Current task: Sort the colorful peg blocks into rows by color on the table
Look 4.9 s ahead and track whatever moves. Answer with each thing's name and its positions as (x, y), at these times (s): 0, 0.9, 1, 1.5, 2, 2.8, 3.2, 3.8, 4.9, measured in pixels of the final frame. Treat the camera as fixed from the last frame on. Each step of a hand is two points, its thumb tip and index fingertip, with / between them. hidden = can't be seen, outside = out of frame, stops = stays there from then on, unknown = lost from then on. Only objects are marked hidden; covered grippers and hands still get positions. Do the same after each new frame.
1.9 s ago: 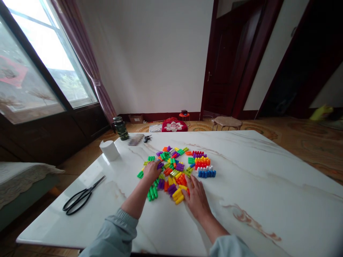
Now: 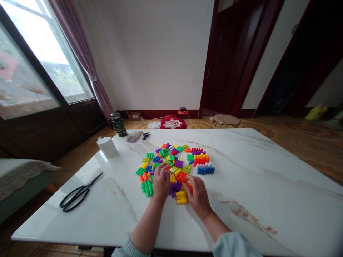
left hand: (169, 171)/(171, 167) (169, 171)/(173, 170) (169, 170)/(173, 170) (169, 170)/(173, 170) (169, 171)/(173, 171) (164, 159)/(166, 153) (162, 160)/(170, 150) (163, 158)/(171, 154) (165, 166)/(160, 163)
right hand: (186, 185)/(184, 178) (199, 181)/(198, 184) (202, 181)/(203, 188) (204, 183)/(205, 188) stops

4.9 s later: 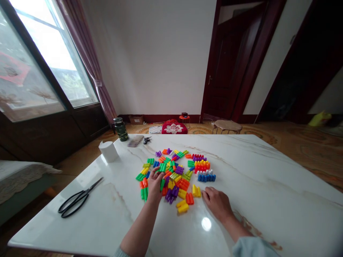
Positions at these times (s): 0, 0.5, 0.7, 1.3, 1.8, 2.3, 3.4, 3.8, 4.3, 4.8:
green peg block: (162, 184) (165, 181) (165, 179) (185, 176) (205, 184) (204, 183) stops
green peg block: (191, 164) (191, 164) (191, 164) (191, 164) (191, 164) (191, 164) (191, 164) (187, 161) (182, 157) (191, 184)
yellow peg block: (197, 191) (197, 191) (187, 186) (189, 187) stops
left hand: (165, 173)/(160, 169) (170, 179)/(168, 174) (171, 179)/(168, 175) (174, 182)/(173, 175) (174, 180)/(174, 178) (171, 178)/(173, 176) (165, 179)/(169, 174) (166, 179)/(171, 174) (169, 178)/(170, 170) (177, 183)/(178, 179)
right hand: (205, 191)/(206, 195) (203, 190)/(204, 195) (192, 190)/(189, 186) (183, 175)/(183, 174) (208, 185)/(207, 182) (208, 183)/(209, 180) (176, 172)/(174, 172) (190, 163)/(187, 163) (179, 162)/(179, 158) (185, 181)/(186, 182)

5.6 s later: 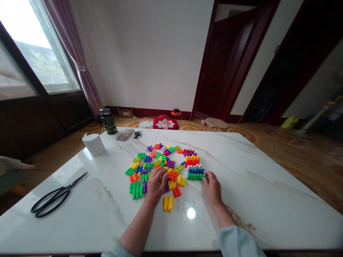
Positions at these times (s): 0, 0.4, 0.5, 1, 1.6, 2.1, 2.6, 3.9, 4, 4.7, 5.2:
green peg block: hidden hidden hidden hidden hidden hidden hidden (171, 197) (171, 195) (160, 167) (169, 168)
orange peg block: hidden hidden hidden hidden hidden hidden hidden (164, 200) (162, 196) (153, 171) (155, 170)
left hand: (167, 174)/(169, 172) (166, 174)/(168, 173) (165, 174)/(168, 173) (168, 178)/(168, 172) (161, 173)/(165, 170) (157, 170)/(160, 165) (155, 158)/(163, 153) (178, 187)/(174, 195) (176, 185)/(171, 190) (158, 172)/(153, 165) (156, 172)/(157, 167)
right hand: (204, 177)/(203, 173) (213, 181)/(211, 176) (213, 181)/(210, 177) (212, 181)/(208, 179) (178, 186)/(181, 178) (181, 184)/(180, 178) (180, 184)/(179, 178) (176, 191)/(173, 183) (178, 190)/(174, 185) (177, 188)/(174, 186) (166, 168)/(166, 162)

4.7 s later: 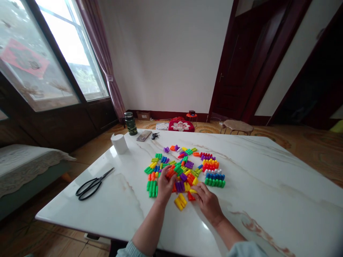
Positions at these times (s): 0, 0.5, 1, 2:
green peg block: (177, 169) (186, 171) (184, 177) hidden
right hand: (194, 193)/(191, 190) (183, 170)/(183, 165) (185, 177)/(186, 173) (188, 198)/(185, 182)

